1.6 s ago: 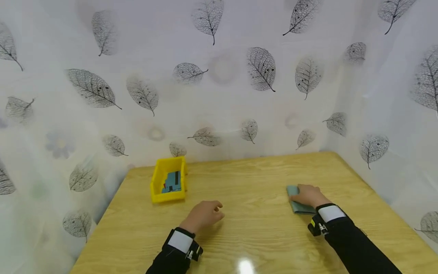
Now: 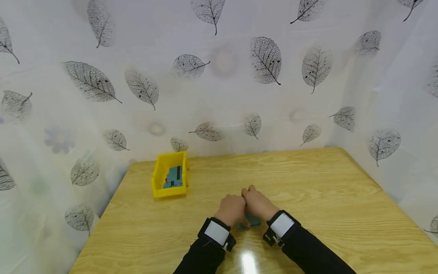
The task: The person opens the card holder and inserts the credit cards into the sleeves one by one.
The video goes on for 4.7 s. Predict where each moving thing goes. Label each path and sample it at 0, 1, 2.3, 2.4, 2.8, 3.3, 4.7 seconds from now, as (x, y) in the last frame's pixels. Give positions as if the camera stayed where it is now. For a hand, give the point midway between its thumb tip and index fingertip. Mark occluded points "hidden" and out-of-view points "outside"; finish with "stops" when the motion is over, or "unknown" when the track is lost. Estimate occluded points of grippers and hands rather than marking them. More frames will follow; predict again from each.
teal card holder: (248, 214) (247, 207) (242, 207) (239, 207) (237, 206) (231, 204) (234, 205)
left hand: (246, 221) (248, 212) (235, 197) (226, 199) (220, 194) (246, 202) (235, 194)
right hand: (242, 204) (265, 206) (261, 204) stops

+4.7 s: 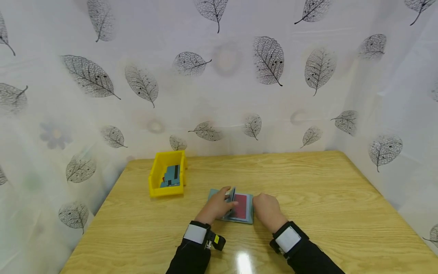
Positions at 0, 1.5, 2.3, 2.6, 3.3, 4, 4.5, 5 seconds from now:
teal credit card: (172, 172) (172, 172) (172, 172) (172, 172) (173, 172) (172, 171) (171, 167) (165, 157)
left hand: (233, 195) (236, 196) (216, 206) (209, 198) (170, 177) (167, 182) (168, 178) (162, 162)
right hand: (260, 207) (259, 207) (261, 210) (251, 211) (247, 221) stops

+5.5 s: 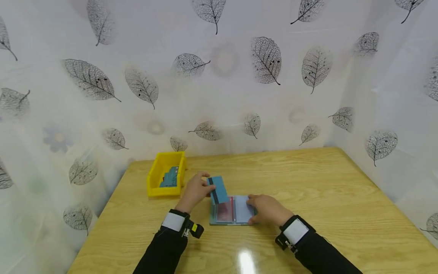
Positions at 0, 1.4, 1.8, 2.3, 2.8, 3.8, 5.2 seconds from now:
teal card holder: (233, 211) (236, 211) (236, 211) (236, 211) (237, 211) (251, 211) (250, 209)
teal credit card: (218, 190) (233, 209) (237, 208) (242, 209) (248, 208) (247, 205) hidden
left hand: (211, 180) (230, 201) (233, 199) (238, 203) (243, 207) (241, 219) (190, 175)
right hand: (247, 213) (248, 214) (248, 212) (247, 211) (248, 211) (244, 199) (242, 217)

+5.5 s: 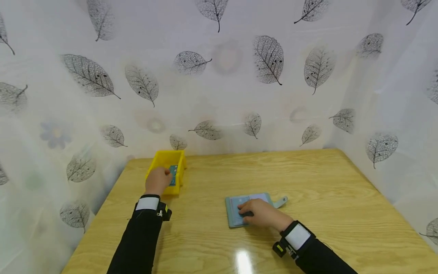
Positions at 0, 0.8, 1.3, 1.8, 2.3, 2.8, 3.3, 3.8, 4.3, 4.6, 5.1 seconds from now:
yellow plastic bin: (166, 173) (166, 173) (171, 180) (181, 192) stops
teal credit card: hidden hidden hidden (189, 186) (186, 174) (233, 200) (243, 204) (247, 203) (257, 207) (258, 208) (250, 208)
left hand: (170, 175) (169, 185) (177, 191) (191, 203) (185, 179) (228, 199) (240, 209) (240, 217) stops
right hand: (241, 217) (241, 218) (241, 218) (242, 218) (239, 216) (240, 207) (244, 203) (253, 203) (258, 205) (260, 208) (251, 206)

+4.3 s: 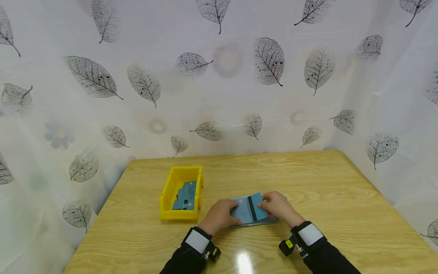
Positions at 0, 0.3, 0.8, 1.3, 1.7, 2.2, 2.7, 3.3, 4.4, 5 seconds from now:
teal card holder: (253, 212) (253, 211) (252, 212) (251, 211) (252, 212) (251, 211) (250, 212) (247, 211) (231, 212) (231, 212)
teal credit card: (257, 207) (259, 208) (251, 209) (248, 209) (247, 209) (246, 211) (243, 210) (239, 210) (222, 210) (222, 210)
left hand: (241, 214) (241, 214) (241, 214) (241, 214) (241, 214) (241, 214) (240, 215) (238, 221) (197, 189) (192, 198)
right hand: (258, 205) (261, 209) (252, 206) (251, 204) (252, 202) (250, 203) (248, 204) (242, 207) (247, 216) (247, 216)

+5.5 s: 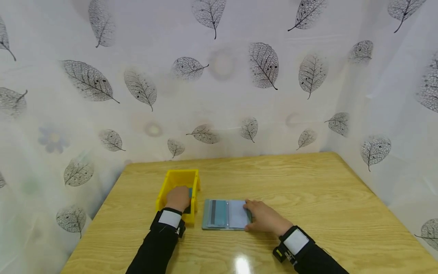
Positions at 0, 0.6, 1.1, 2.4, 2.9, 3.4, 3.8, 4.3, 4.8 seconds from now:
teal credit card: hidden (190, 200) (186, 190) (226, 207) (224, 211) (225, 211) (235, 212) (237, 214) (240, 214)
left hand: (185, 198) (188, 202) (184, 192) (219, 206) (217, 210) (220, 213) (228, 213) (231, 214) (233, 219)

